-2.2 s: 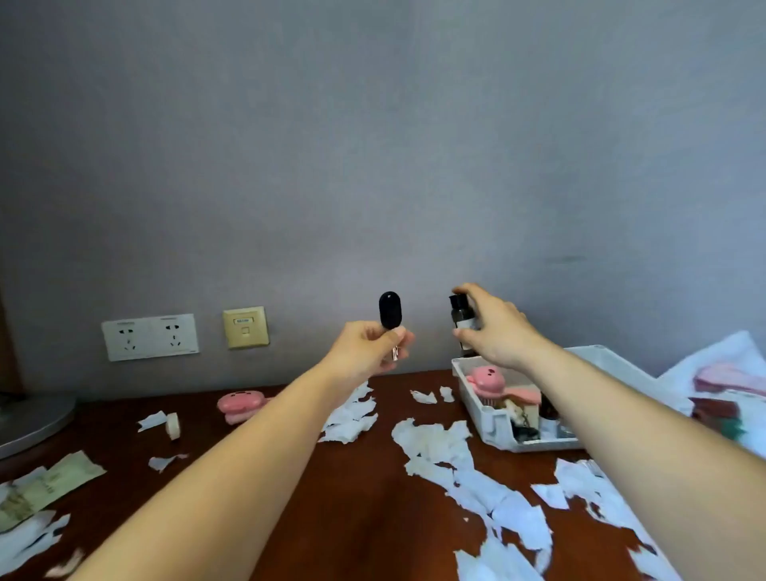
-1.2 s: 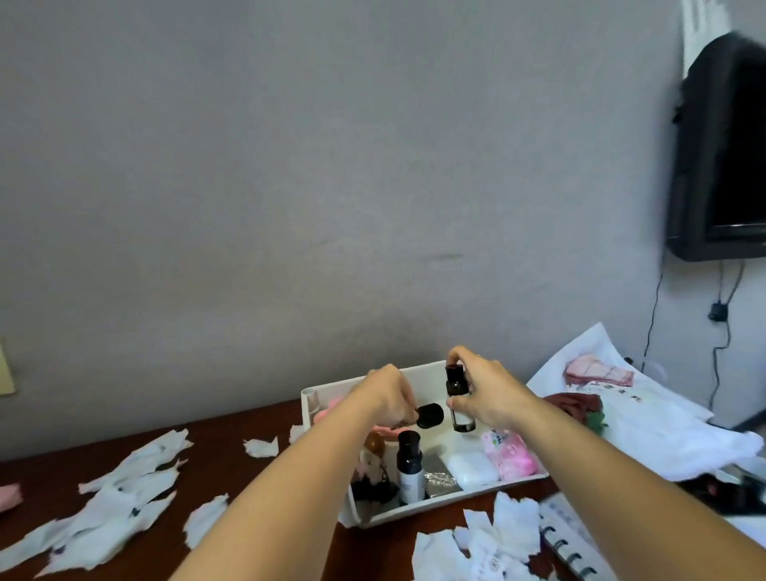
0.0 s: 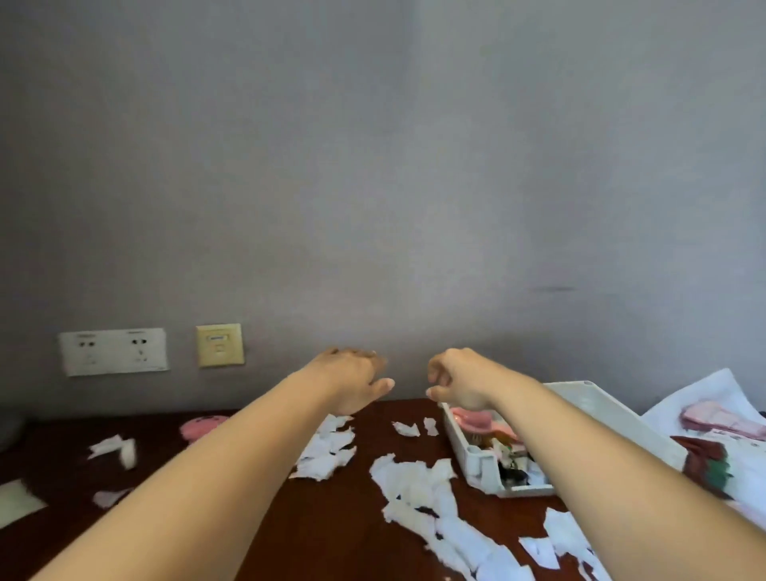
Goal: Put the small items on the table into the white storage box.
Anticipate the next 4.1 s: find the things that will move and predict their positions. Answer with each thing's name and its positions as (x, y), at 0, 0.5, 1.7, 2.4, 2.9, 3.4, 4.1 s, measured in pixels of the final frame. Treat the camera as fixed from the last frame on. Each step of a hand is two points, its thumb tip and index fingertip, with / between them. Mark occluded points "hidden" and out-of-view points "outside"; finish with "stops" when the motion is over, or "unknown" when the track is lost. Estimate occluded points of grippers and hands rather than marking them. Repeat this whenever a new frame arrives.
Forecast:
small cream-colored case: (128, 453) (128, 453) (151, 450) (166, 453) (156, 460) (115, 452) (360, 394)
pink bear-shaped folding comb: (202, 428) (202, 428) (219, 431) (213, 431) (211, 432) (210, 427) (419, 356)
left hand: (394, 377)/(390, 352) (106, 427)/(118, 391) (153, 454)/(155, 427) (174, 463)/(180, 442) (166, 464)/(164, 443) (128, 468)/(130, 433) (372, 410)/(360, 381)
right hand: (424, 391)/(429, 381) (215, 442)/(223, 431) (188, 451)/(197, 411) (192, 445)/(198, 409) (197, 437)/(207, 408) (200, 431)/(210, 412) (403, 365)/(421, 345)

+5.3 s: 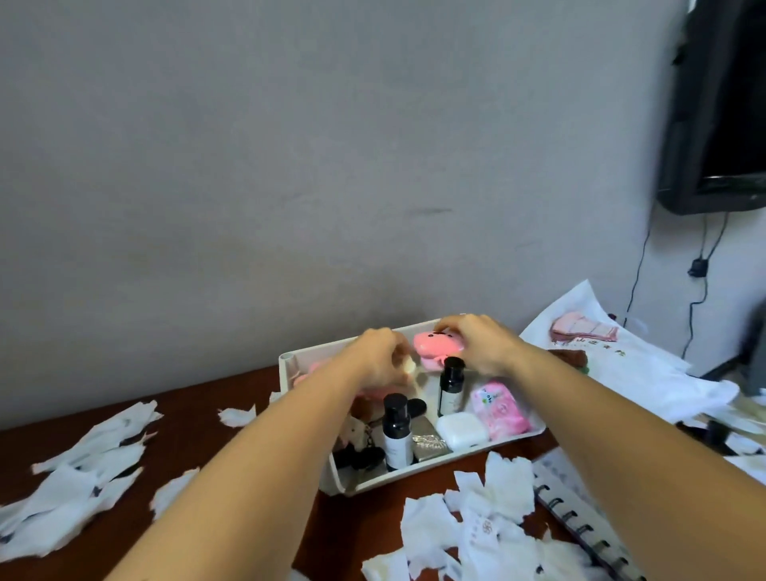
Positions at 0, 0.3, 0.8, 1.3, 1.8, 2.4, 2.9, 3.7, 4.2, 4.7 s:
small cream-colored case: (408, 364) (415, 382) (411, 389) stops
pink bear-shaped folding comb: (439, 350) (435, 360) (428, 388) stops
left hand: (410, 378)/(409, 359) (418, 384)/(412, 372) (379, 324)/(365, 334) outside/(5, 352) unknown
right hand: (440, 357)/(430, 335) (448, 364)/(436, 351) (418, 320)/(423, 319) (85, 406)/(119, 363) unknown

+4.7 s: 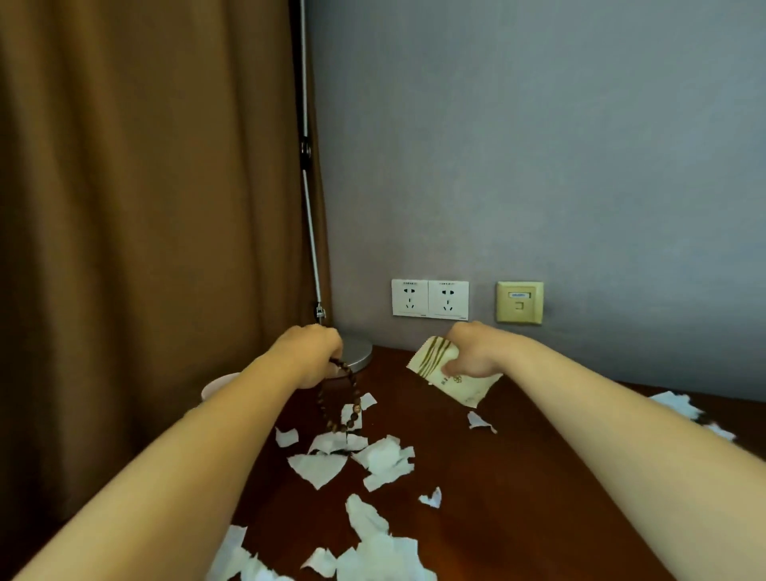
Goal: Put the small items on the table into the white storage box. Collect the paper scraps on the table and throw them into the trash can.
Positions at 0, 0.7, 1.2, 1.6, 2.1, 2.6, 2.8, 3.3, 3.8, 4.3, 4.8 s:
brown bead bracelet: (340, 397) (593, 393) outside outside outside outside outside outside hidden hidden hidden
pale green striped sachet: (455, 371) (746, 376) outside outside outside outside outside stops
bunch of white paper scraps: (383, 561) (383, 561) (383, 561) (383, 561) (383, 561) (383, 561) (383, 561) (383, 561) (383, 561) (383, 561) outside
left hand: (338, 366)/(333, 362) (604, 354)/(572, 356) outside outside outside outside outside outside outside (742, 570)/(687, 472) outside
right hand: (440, 368)/(449, 354) (700, 343)/(715, 346) outside outside outside outside outside outside outside outside outside

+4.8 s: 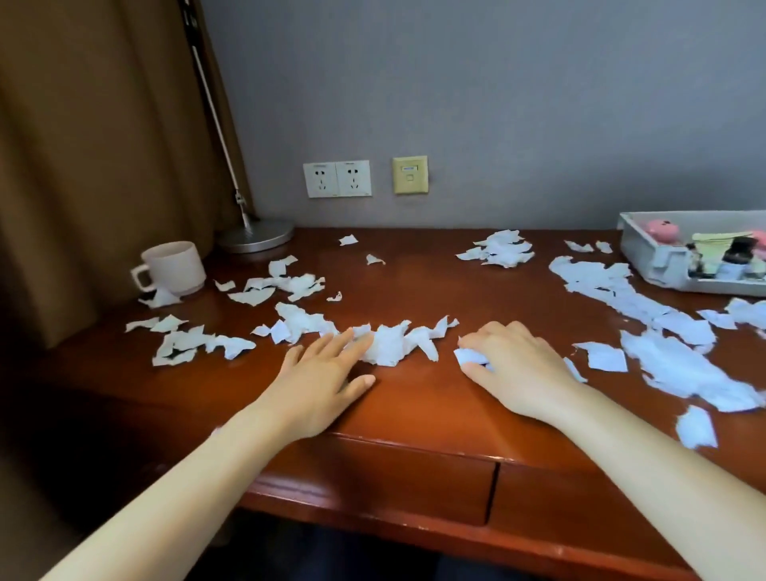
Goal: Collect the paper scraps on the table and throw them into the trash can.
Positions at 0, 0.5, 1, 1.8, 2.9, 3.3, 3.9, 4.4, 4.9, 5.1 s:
bunch of white paper scraps: (393, 341) (415, 317) (424, 313) (424, 318) (491, 247) (707, 350) outside outside outside outside
left hand: (374, 371)/(373, 327) (411, 326)/(406, 299) (413, 320)/(412, 292) (404, 321)/(403, 322) (458, 244)/(458, 248) (640, 312)/(634, 324) outside outside outside outside
right hand: (462, 351)/(453, 332) (444, 299)/(429, 286) (427, 321)/(442, 281) (439, 314)/(439, 322) (557, 221)/(554, 242) outside outside outside outside outside

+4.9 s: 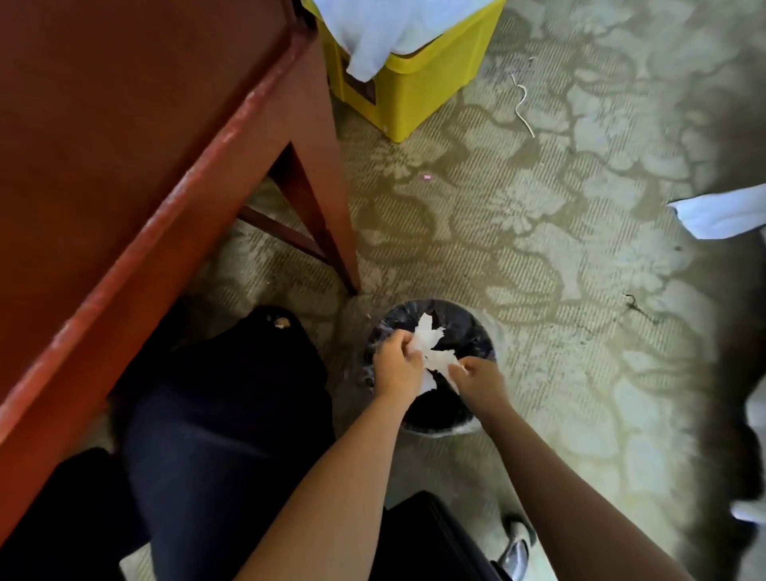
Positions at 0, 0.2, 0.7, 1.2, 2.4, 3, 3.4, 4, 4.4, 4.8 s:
bunch of white paper scraps: (431, 351) (431, 367) (421, 396) stops
left hand: (414, 348)/(419, 346) (426, 359)/(420, 341) (409, 377)/(393, 329) outside unknown
right hand: (453, 368)/(466, 381) (448, 370)/(451, 381) (421, 360)/(427, 381) (49, 521)/(75, 396) unknown

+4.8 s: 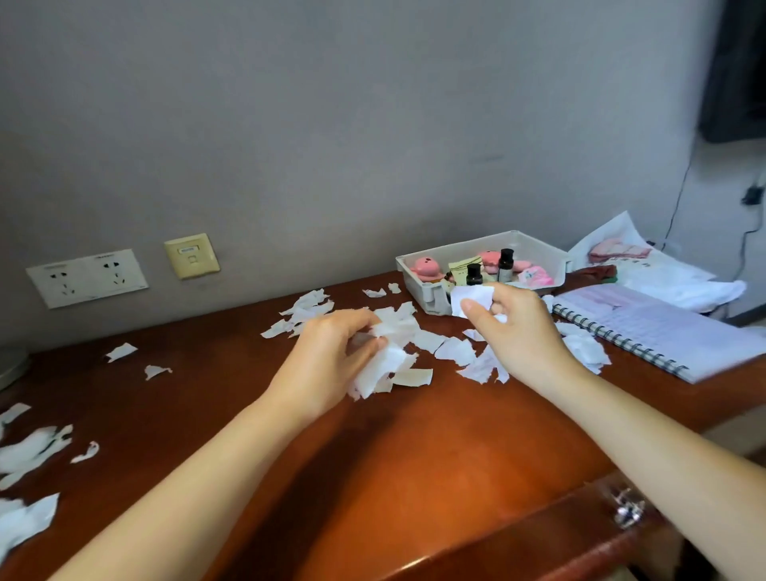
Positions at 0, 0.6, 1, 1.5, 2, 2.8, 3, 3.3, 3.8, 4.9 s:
bunch of white paper scraps: (413, 335) (549, 374) outside outside outside outside outside outside hidden hidden
bunch of white paper scraps: (583, 345) (583, 345) (583, 345) (583, 345) (583, 345) (583, 345) (583, 345) (583, 345) (583, 345) (510, 325)
left hand: (382, 333)/(379, 338) (528, 351)/(513, 366) outside/(762, 468) outside outside outside outside outside (634, 454)/(628, 393) (494, 332)/(495, 306)
right hand: (464, 295)/(477, 317) (593, 346)/(589, 366) outside outside outside outside outside outside (648, 413)/(633, 399) (518, 338)/(516, 312)

